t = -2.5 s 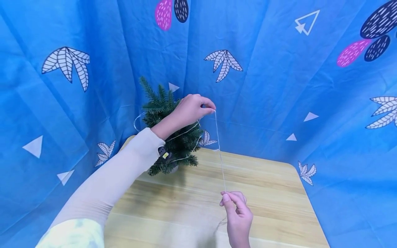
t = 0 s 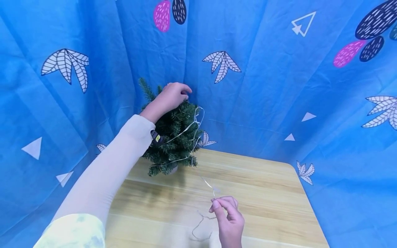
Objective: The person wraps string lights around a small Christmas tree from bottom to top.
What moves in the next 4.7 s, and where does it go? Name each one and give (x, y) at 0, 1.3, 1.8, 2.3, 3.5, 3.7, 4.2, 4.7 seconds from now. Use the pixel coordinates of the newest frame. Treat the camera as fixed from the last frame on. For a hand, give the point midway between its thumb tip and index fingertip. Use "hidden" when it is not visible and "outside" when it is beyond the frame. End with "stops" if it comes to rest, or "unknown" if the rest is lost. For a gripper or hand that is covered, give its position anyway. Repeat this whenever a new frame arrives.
white string lights: (197, 124) (196, 125) (199, 126) (204, 128) (199, 122) (200, 122) (192, 123) (181, 130)
left hand: (188, 95) (198, 171) (204, 141) (204, 118) (196, 81) (194, 77) (178, 70) (161, 70)
right hand: (210, 207) (210, 205) (210, 206) (208, 208) (205, 200) (205, 199) (204, 201) (197, 202)

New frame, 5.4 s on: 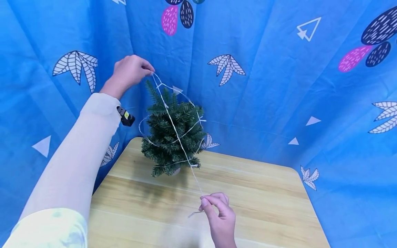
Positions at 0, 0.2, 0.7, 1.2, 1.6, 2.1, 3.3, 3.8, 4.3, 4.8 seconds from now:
white string lights: (177, 136) (175, 139) (170, 143) (170, 144) (174, 142) (173, 143) (172, 141) (172, 141) (181, 133) (191, 134)
left hand: (150, 70) (145, 70) (141, 76) (140, 92) (144, 103) (146, 113) (196, 162) (215, 182) (217, 159) (216, 122)
right hand: (199, 205) (197, 206) (195, 206) (207, 207) (222, 203) (234, 200) (225, 197) (223, 197) (220, 192) (227, 160)

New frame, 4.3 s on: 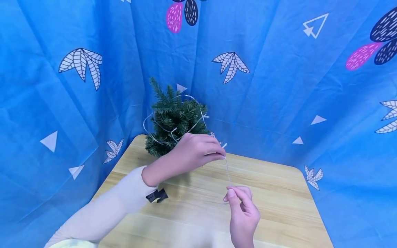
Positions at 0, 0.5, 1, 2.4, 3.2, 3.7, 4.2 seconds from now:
white string lights: (186, 132) (196, 133) (193, 125) (186, 114) stops
left hand: (222, 158) (222, 121) (210, 100) (194, 80) (187, 85) (189, 90) (191, 92)
right hand: (226, 192) (233, 160) (233, 141) (218, 120) (213, 111) stops

